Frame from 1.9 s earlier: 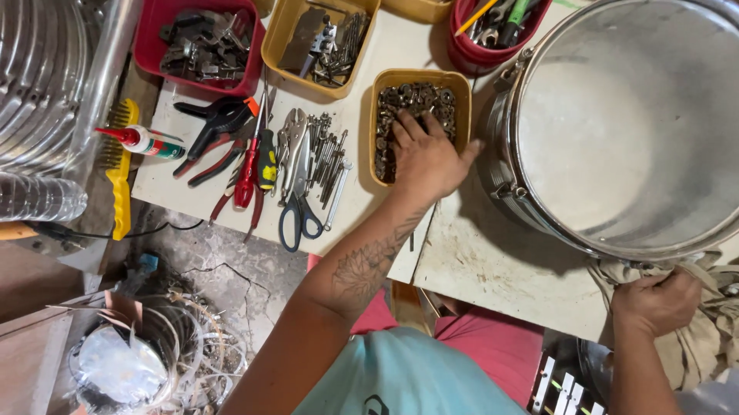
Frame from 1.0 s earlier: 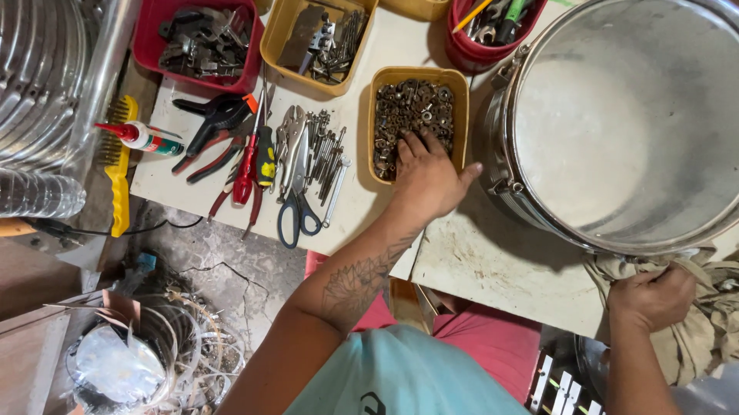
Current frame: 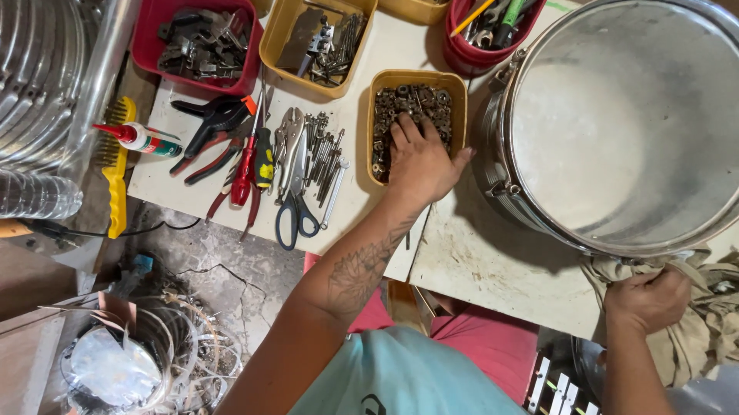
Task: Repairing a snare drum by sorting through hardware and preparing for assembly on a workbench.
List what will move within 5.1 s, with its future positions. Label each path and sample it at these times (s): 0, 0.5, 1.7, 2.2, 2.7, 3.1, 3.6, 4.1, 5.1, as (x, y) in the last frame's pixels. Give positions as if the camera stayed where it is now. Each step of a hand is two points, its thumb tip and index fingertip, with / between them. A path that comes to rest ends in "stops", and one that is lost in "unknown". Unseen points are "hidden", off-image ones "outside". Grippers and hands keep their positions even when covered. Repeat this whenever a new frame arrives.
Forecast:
left hand: (471, 148)/(424, 116) (462, 127)/(414, 91) (459, 178)/(421, 134) (465, 136)/(421, 101) (461, 127)/(417, 91) (454, 153)/(420, 129) (401, 105)/(412, 91) (397, 137)/(400, 115) (410, 150)/(417, 129)

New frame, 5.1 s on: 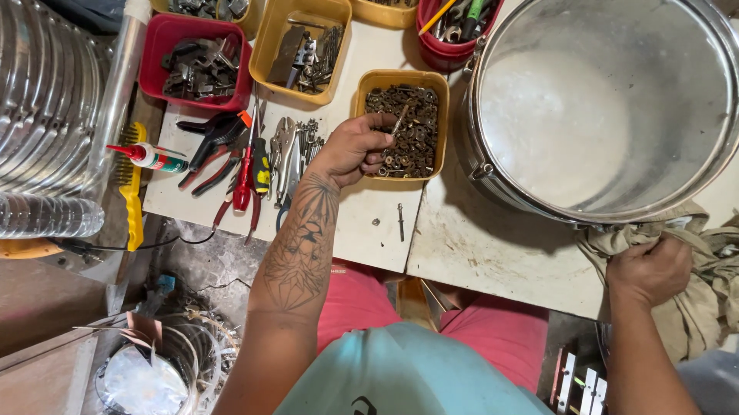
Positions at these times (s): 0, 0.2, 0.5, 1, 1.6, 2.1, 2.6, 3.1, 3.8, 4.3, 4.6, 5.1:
thin metal drill bit: (398, 121) (396, 120) (385, 111) (386, 108) hidden hidden hidden hidden hidden hidden hidden hidden
left hand: (389, 143)/(395, 124) (390, 143)/(396, 130) (389, 114)/(391, 115) (398, 121)/(392, 122) (334, 70)/(334, 64) (432, 117)/(410, 87) (429, 155)/(398, 136) (429, 162)/(400, 132) (427, 195)/(396, 120) (418, 193)/(409, 152) (451, 185)/(431, 122) (427, 190)/(408, 137)

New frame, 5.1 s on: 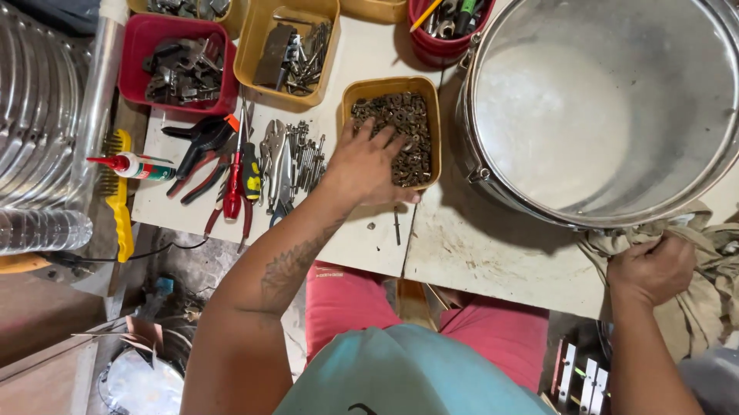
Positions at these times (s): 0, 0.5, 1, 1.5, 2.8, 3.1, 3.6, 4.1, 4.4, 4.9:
yellow tub of nuts and washers: (391, 133) (392, 135) (392, 138) (390, 139) (382, 146) (382, 147) (381, 148) (377, 150) stops
left hand: (424, 194)/(403, 137) (439, 171)/(423, 108) (408, 175)/(371, 129) (420, 174)/(417, 130) (399, 182)/(397, 163) (391, 196)/(387, 180) (388, 180)/(390, 132) (381, 189)/(373, 167) (379, 190)/(374, 168) (379, 187)/(383, 176)

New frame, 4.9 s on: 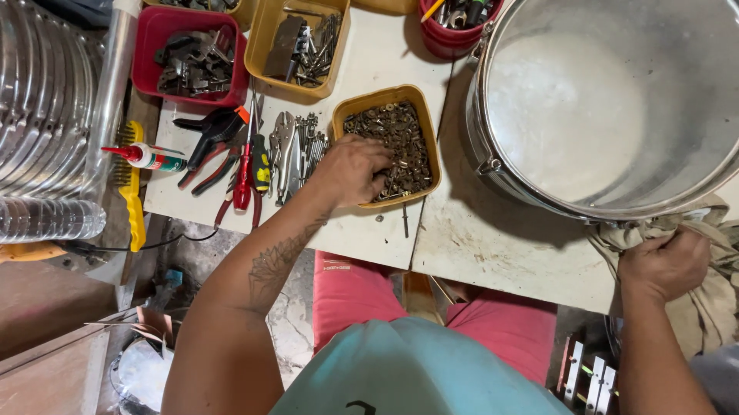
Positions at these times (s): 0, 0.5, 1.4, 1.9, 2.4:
yellow tub of nuts and washers: (386, 145) (385, 146) (381, 144) (382, 147) (386, 126)
left hand: (386, 179)/(391, 168) (376, 173)/(365, 176) (385, 154)/(382, 136) (382, 211)/(378, 198) (393, 188)/(395, 189)

